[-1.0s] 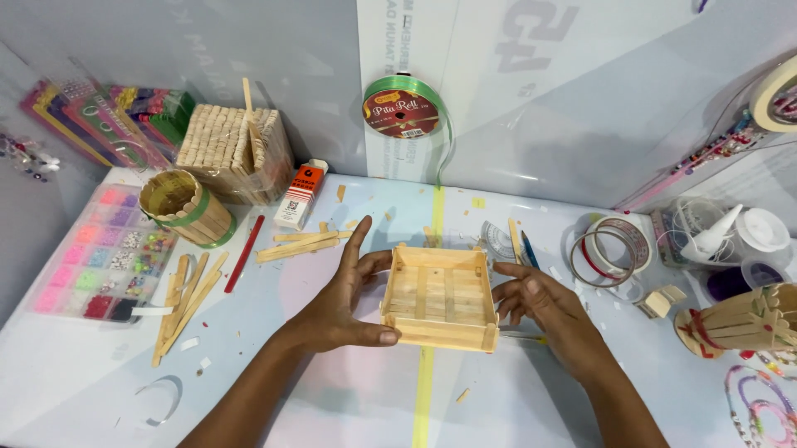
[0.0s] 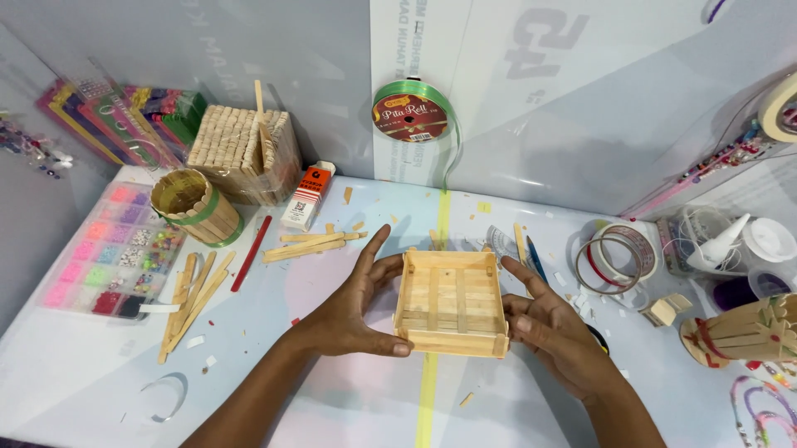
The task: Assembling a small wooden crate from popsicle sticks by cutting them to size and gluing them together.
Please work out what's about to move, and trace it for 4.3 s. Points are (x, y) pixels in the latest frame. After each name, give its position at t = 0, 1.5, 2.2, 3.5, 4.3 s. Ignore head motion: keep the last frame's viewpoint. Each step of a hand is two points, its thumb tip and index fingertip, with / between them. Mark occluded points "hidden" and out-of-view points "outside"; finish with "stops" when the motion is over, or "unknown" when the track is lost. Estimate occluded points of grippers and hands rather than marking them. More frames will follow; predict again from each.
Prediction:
small popsicle-stick crate: (451, 301) (449, 271) (459, 264) (460, 281) (464, 316)
left hand: (406, 351)/(386, 226) (427, 333)/(364, 240) (431, 359)/(372, 240) (395, 278)/(397, 255) (415, 319)/(419, 254)
right hand: (517, 319)/(502, 260) (477, 322)/(491, 261) (496, 299)/(497, 259) (512, 293)/(504, 257) (507, 290)/(494, 268)

